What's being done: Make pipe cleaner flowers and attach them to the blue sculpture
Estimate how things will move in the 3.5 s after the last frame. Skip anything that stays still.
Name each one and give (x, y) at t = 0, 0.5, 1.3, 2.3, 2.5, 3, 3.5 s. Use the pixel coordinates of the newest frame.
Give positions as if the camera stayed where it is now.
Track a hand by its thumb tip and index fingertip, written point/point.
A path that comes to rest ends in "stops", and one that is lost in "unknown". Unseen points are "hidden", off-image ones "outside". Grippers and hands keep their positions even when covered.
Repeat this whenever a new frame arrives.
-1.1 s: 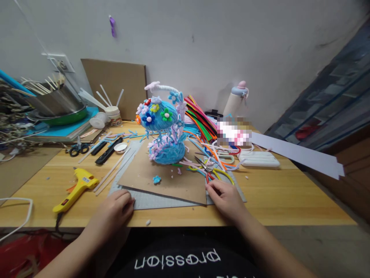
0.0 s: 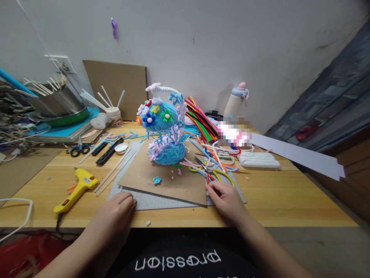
left hand: (133, 205)/(132, 212) (135, 208)/(136, 214) (139, 201)/(139, 205) (138, 210)/(140, 207) (137, 211)/(141, 208) (135, 214)/(141, 209) (133, 215)/(141, 212)

